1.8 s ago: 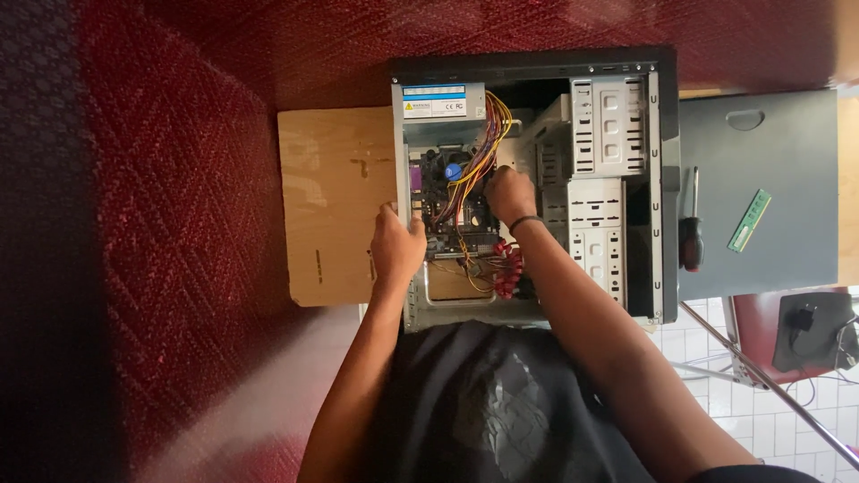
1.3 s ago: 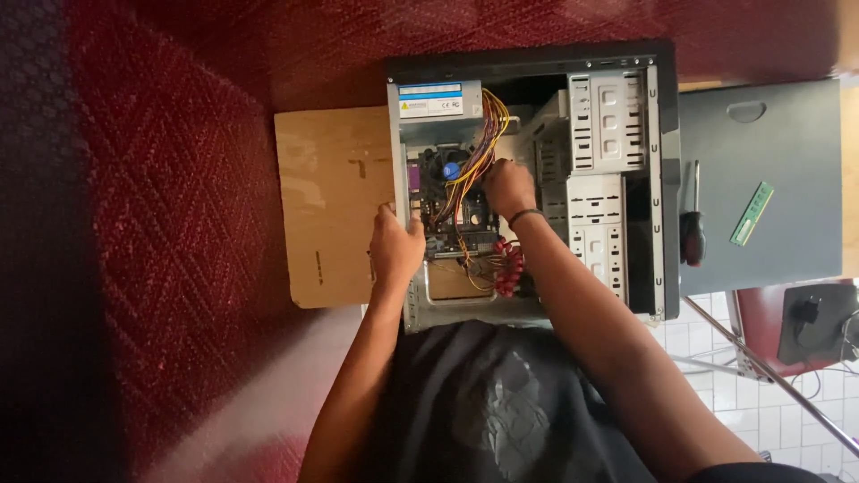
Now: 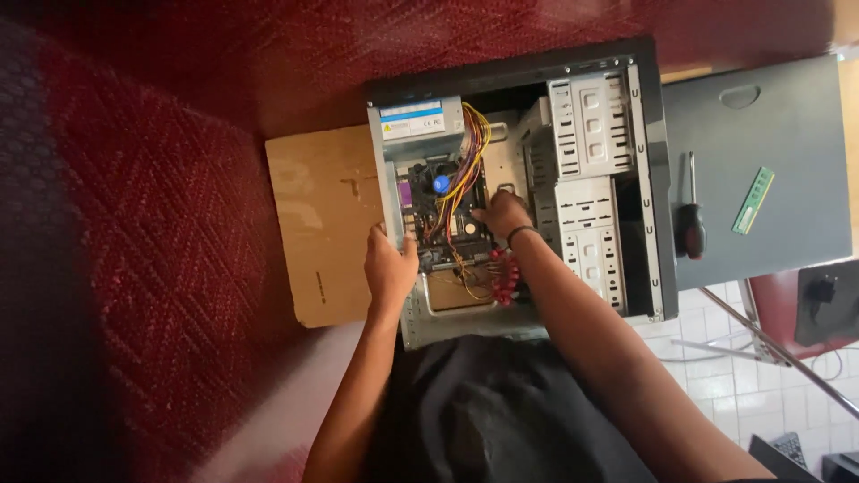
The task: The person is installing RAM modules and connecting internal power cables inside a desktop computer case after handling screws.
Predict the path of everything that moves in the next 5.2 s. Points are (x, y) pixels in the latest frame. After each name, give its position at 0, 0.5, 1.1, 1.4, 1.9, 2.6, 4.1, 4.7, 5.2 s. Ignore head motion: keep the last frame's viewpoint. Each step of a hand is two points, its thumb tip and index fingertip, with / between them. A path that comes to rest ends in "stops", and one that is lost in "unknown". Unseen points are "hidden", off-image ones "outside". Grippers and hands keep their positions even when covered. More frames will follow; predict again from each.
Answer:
green RAM stick: (753, 200) (753, 200) (753, 200) (753, 200) (753, 200) (753, 200) (763, 202) (748, 199) outside
right hand: (467, 215)/(496, 218) (471, 176)/(492, 197) (495, 206)/(500, 200) (468, 217)/(498, 223) (471, 229)/(495, 223) (471, 203)/(497, 222) (734, 212)/(751, 227) (732, 218)/(752, 225) (785, 244)/(801, 225)

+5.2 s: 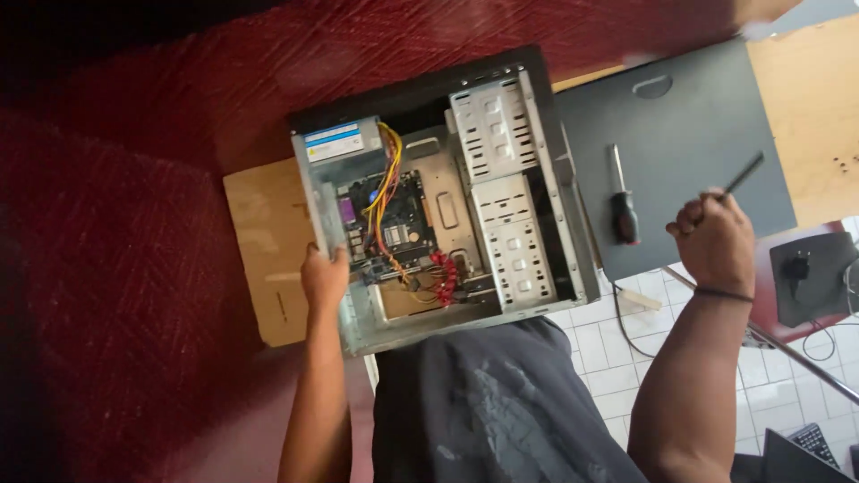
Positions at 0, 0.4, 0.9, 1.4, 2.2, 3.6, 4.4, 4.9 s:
green RAM stick: (737, 180) (449, 187) (441, 201) (447, 198) (439, 198) (433, 200) stops
right hand: (674, 209)/(684, 190) (447, 213)/(449, 202) (446, 201)/(443, 204) (456, 197)/(453, 196) (444, 198)/(441, 193) (435, 197)/(442, 201) (431, 228)/(437, 230) (427, 232)/(420, 184)

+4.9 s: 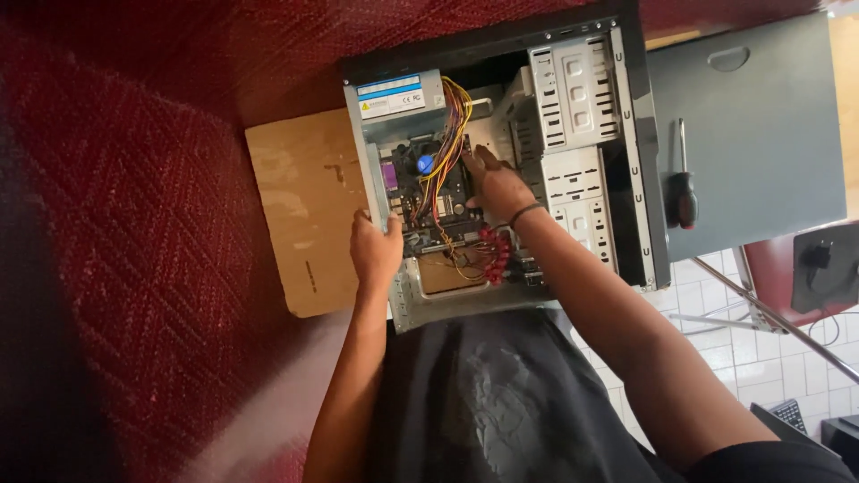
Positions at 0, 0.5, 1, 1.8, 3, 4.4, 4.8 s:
bundle of multicolored power cables: (450, 150) (450, 150) (450, 150) (450, 150) (469, 167) (469, 149) (470, 149)
right hand: (468, 209)/(466, 157) (474, 214)/(465, 151) (473, 217)/(470, 163) (472, 218)/(468, 156) (447, 182)/(451, 190) (475, 83)/(468, 96) (486, 70)/(466, 92)

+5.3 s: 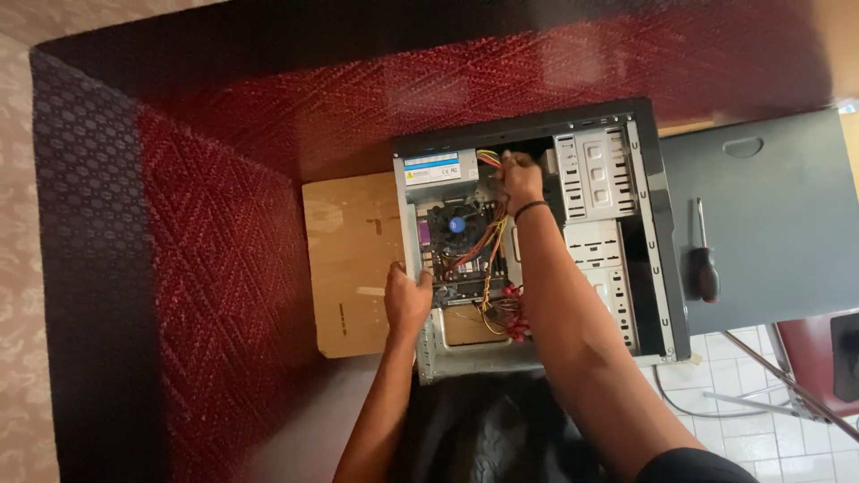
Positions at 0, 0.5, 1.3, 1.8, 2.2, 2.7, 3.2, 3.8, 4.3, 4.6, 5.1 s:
bundle of multicolored power cables: (499, 212) (505, 216) (500, 218) (501, 212) (500, 213) (503, 222) (507, 212) (499, 221) (477, 214) (480, 209) (493, 222)
left hand: (425, 272)/(407, 268) (426, 269)/(409, 268) (426, 268)/(408, 266) (424, 269)/(407, 266) (424, 271)/(408, 269) (426, 266)/(408, 264) (427, 270)/(409, 266) (429, 265)/(407, 261) (467, 264)/(446, 241) (461, 263)/(459, 260) (510, 307)/(510, 298)
right hand: (505, 150)/(501, 158) (488, 167)/(489, 185) (490, 170)/(499, 161) (492, 156)/(487, 170) (491, 153)/(490, 166) (490, 173)/(498, 162) (488, 160)/(495, 171) (500, 200)/(488, 211) (474, 235)/(463, 233) (504, 307)/(498, 303) (533, 335)/(512, 316)

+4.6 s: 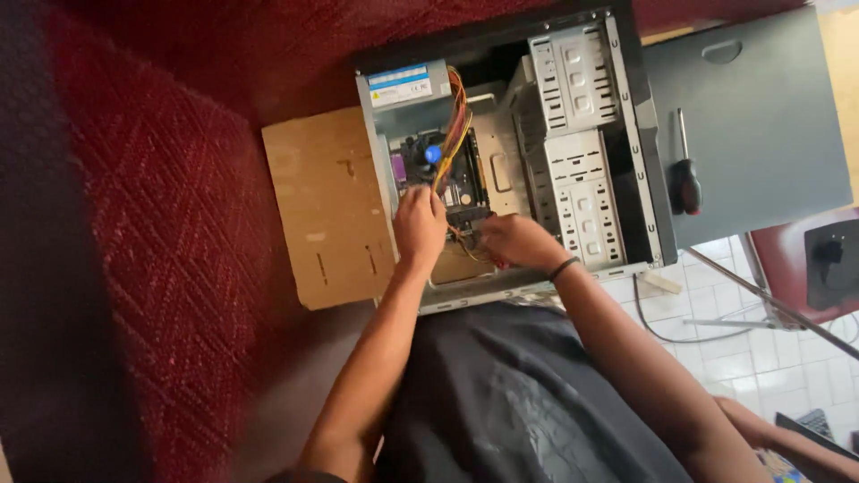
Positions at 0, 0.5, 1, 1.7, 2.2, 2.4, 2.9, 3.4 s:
bundle of multicolored power cables: (452, 142) (468, 154) (467, 148) (466, 150) (471, 143) (474, 138) (467, 148) (470, 148)
left hand: (436, 198)/(434, 196) (489, 239)/(489, 230) (486, 257)/(483, 246) (499, 262)/(485, 259) (493, 253)/(486, 258) (501, 249)/(479, 245) (486, 234)/(480, 255) (489, 243)/(491, 248)
right hand: (484, 242)/(477, 239) (515, 265)/(492, 248) (511, 251)/(498, 232) (501, 256)/(494, 248) (506, 246)/(495, 244) (507, 264)/(494, 251) (506, 252)/(492, 238) (514, 259)/(497, 256)

